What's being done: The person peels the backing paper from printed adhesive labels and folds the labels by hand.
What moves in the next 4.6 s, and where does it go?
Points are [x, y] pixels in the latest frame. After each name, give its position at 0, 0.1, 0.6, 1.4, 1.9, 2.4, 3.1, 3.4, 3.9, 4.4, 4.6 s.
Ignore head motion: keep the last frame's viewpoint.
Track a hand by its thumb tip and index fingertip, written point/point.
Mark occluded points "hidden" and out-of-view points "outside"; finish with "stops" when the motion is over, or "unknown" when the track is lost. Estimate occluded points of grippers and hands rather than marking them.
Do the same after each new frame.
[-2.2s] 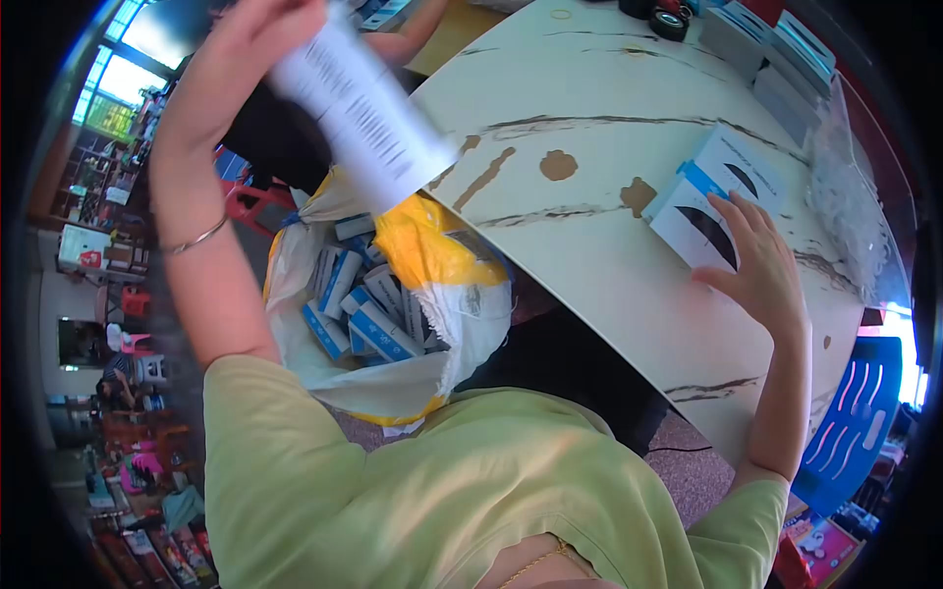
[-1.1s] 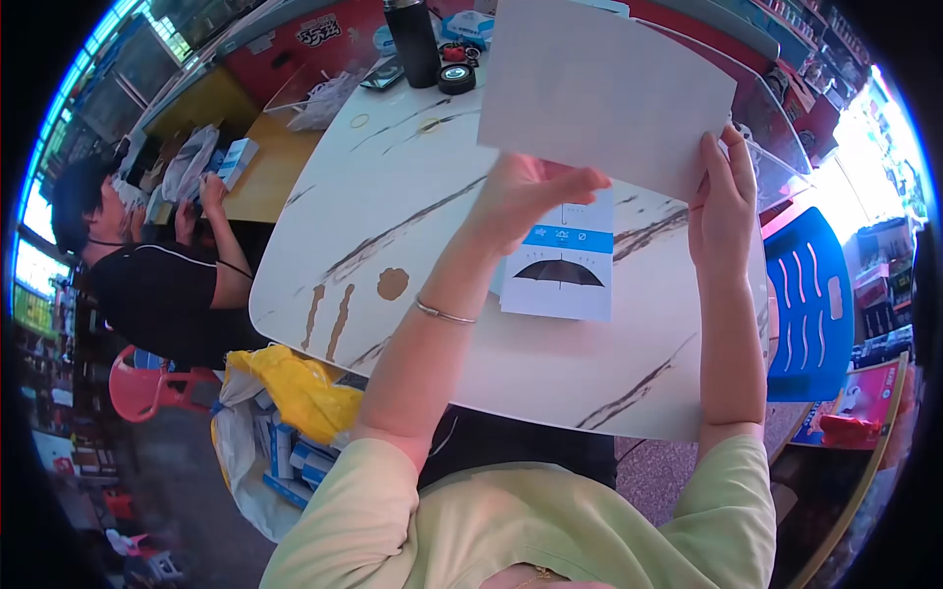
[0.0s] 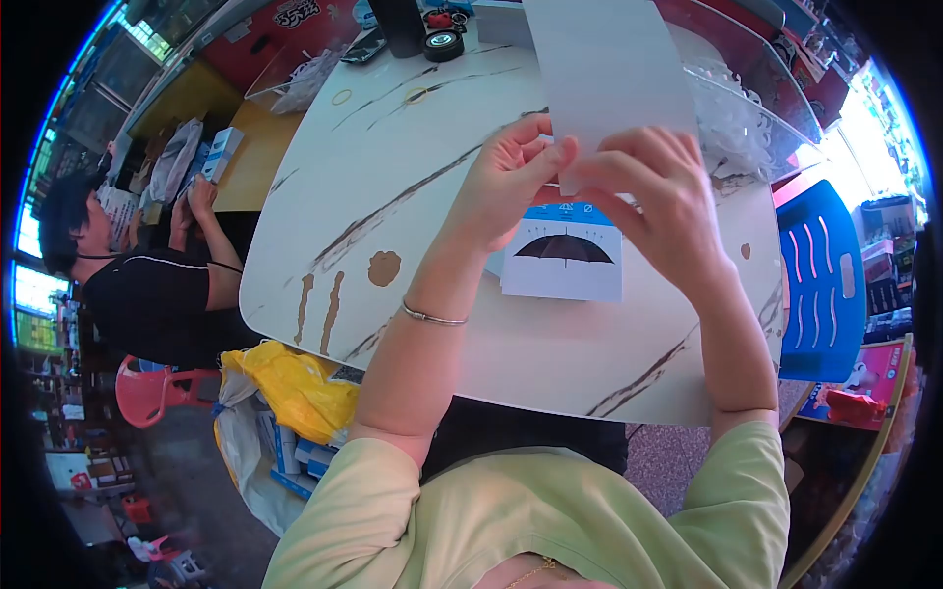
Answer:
printed umbrella label: [616, 81] [616, 84] [587, 105] [580, 104] [553, 75] [573, 174] [585, 150] [582, 140] [603, 136] [619, 106] [619, 108]
left hand: [571, 144]/[581, 138] [574, 142]/[582, 135] [571, 149]/[558, 153] [549, 145]/[549, 141] [503, 117]/[510, 103] [517, 127]/[529, 100] [544, 152]/[563, 131] [562, 171]/[556, 91] [565, 159]/[569, 116] [546, 135]/[550, 89] [548, 133]/[551, 92]
right hand: [600, 191]/[601, 170] [589, 197]/[591, 183] [586, 204]/[591, 197] [615, 196]/[624, 184] [741, 52]/[746, 22] [620, 236]/[616, 212] [636, 170]/[649, 117] [632, 142]/[654, 91] [636, 126]/[644, 102] [659, 117]/[679, 85] [660, 116]/[680, 82]

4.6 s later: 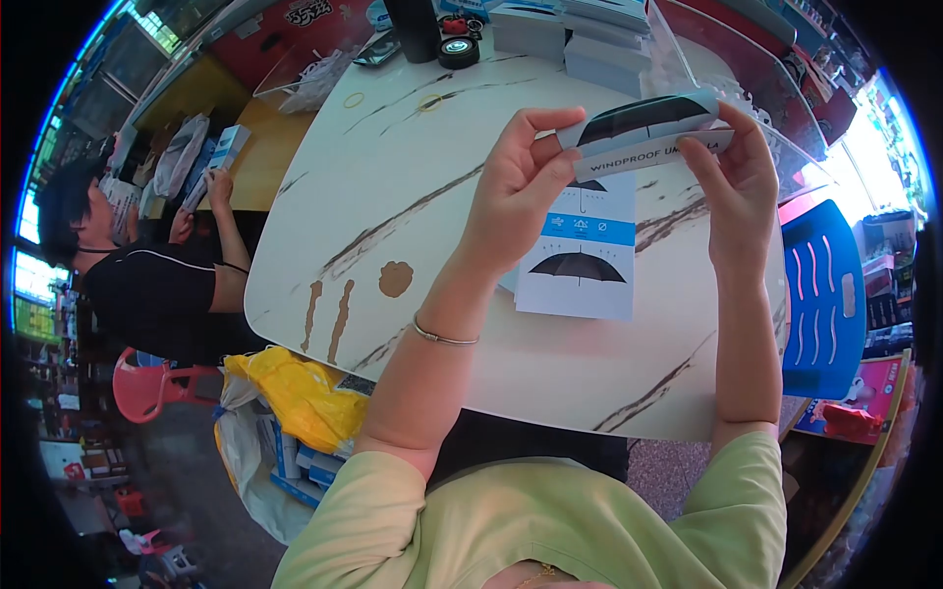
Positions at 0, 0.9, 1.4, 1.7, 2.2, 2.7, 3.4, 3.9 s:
left hand: [573, 154]/[578, 112] [565, 157]/[580, 128] [566, 152]/[583, 127] [570, 157]/[588, 131] [569, 160]/[587, 134] [603, 175]/[592, 135] [598, 175]/[585, 137] [593, 172]/[584, 136]

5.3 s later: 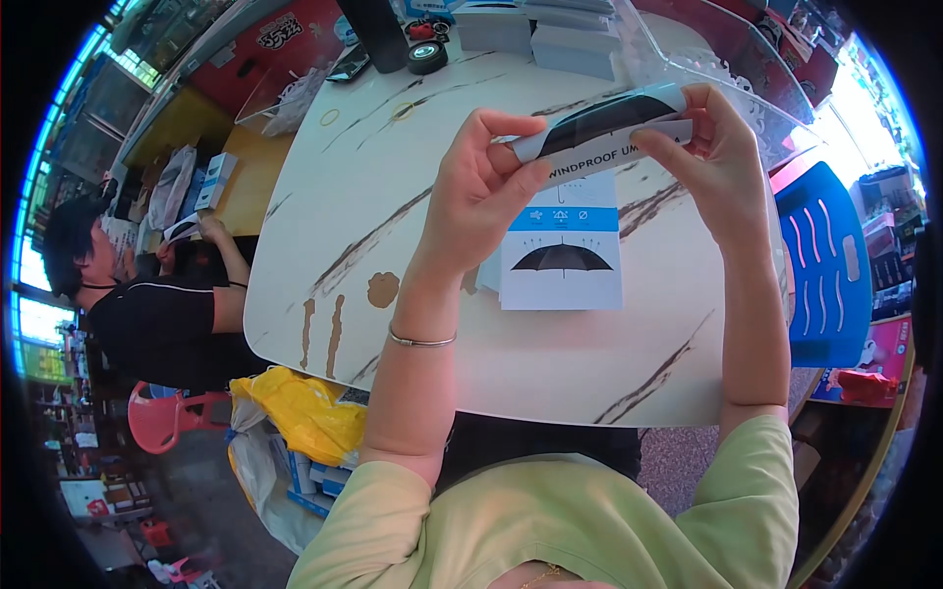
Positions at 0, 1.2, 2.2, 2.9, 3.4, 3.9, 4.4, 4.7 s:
printed umbrella label: [601, 135] [585, 145] [587, 150] [585, 149] [585, 150] [579, 150] [569, 136] [565, 138]
left hand: [547, 163]/[534, 128] [525, 165]/[519, 132] [526, 169]/[521, 136] [529, 166]/[521, 131] [529, 168]/[521, 133] [520, 167]/[516, 130] [509, 159]/[502, 96] [535, 158]/[508, 97]
right hand: [637, 138]/[662, 110] [652, 146]/[649, 126] [650, 148]/[653, 140] [645, 150]/[646, 135] [644, 148]/[647, 140] [641, 145]/[655, 142] [635, 132]/[636, 139] [632, 131]/[628, 135]

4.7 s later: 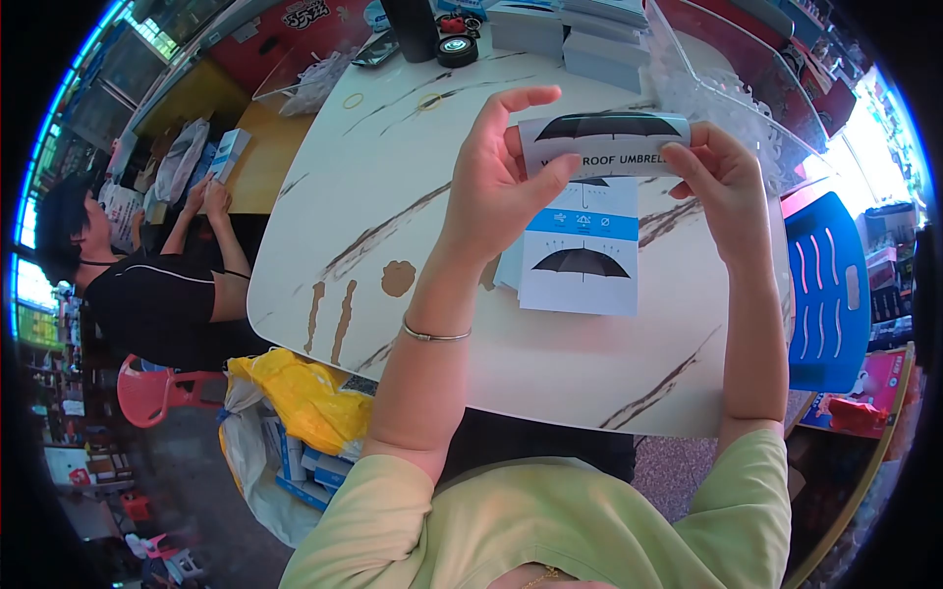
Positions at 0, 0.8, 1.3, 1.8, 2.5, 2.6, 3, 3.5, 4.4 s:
printed umbrella label: [604, 144] [612, 143] [565, 132] [243, 465] hidden hidden hidden hidden hidden
printed umbrella label: [581, 230] [581, 230] [581, 230] [581, 230] [581, 230] [581, 230] [579, 219] [582, 161] [623, 117]
left hand: [575, 161]/[554, 98] [571, 140]/[537, 79] [447, 11]/outside [205, 423]/[210, 407] outside outside outside unknown
right hand: [668, 146]/[662, 149] [686, 135]/[675, 150] [774, 139]/[743, 116] [786, 129]/[757, 98] [575, 334]/[555, 263] [572, 328]/[550, 267] [572, 308]/[555, 269] [643, 206]/[636, 189] [752, 113]/[735, 87]

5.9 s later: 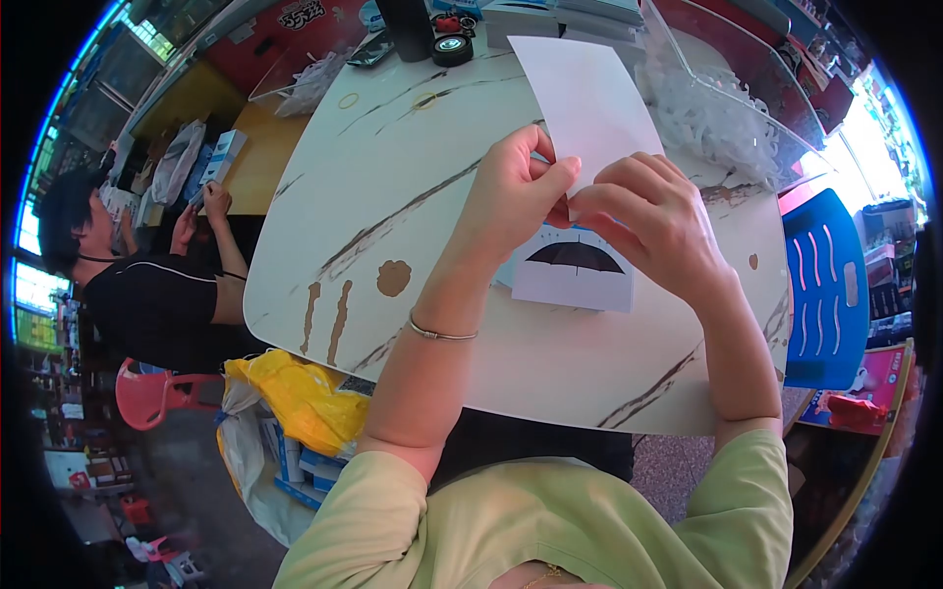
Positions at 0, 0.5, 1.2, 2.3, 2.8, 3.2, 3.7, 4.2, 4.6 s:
printed umbrella label: [592, 118] [596, 107] [597, 115] [607, 119] [607, 123] [598, 112] [586, 102] [618, 109] [612, 202]
white backing paper strip: hidden hidden hidden hidden [597, 205] [590, 189] [733, 50] hidden hidden
left hand: [584, 161]/[556, 170] [583, 166]/[561, 174] [583, 172]/[564, 181] [584, 176]/[570, 188] [590, 171]/[571, 186] [578, 163]/[563, 173] [547, 139]/[540, 147] [554, 140]/[556, 146] [546, 127]/[566, 122]
right hand: [595, 220]/[597, 211] [593, 223]/[602, 212] [588, 227]/[599, 218] [588, 232]/[599, 221] [617, 211]/[628, 203] [608, 202]/[611, 185] [781, 30]/[763, 24] [695, 143]/[654, 113] [650, 253]/[640, 220]

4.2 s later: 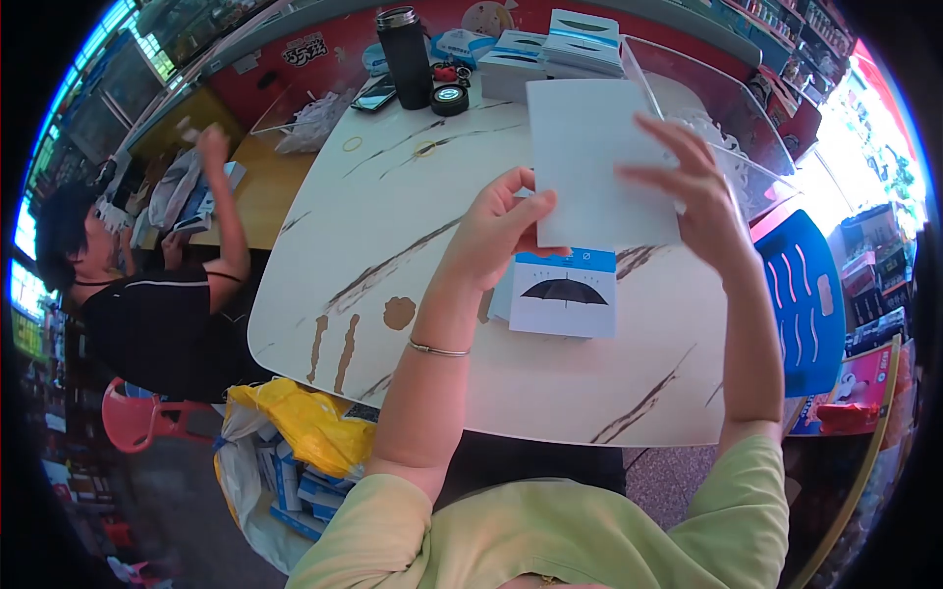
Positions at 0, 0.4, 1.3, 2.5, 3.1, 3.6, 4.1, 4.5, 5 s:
printed umbrella label: [601, 162] [596, 242] [593, 220] [612, 179] [627, 177] [631, 176] stops
left hand: [548, 191]/[549, 196] [542, 180]/[557, 174] [584, 230]/[584, 166] [558, 192]/[567, 178] [559, 207]/[580, 198] [579, 219]/[591, 208] [581, 210]/[584, 224] [581, 214]/[585, 222] [580, 223]/[594, 195]
right hand: [666, 187]/[631, 165] [629, 282]/[620, 255] [644, 232]/[646, 201] [652, 191]/[656, 168] [666, 186]/[674, 157] [669, 185]/[677, 158] stops

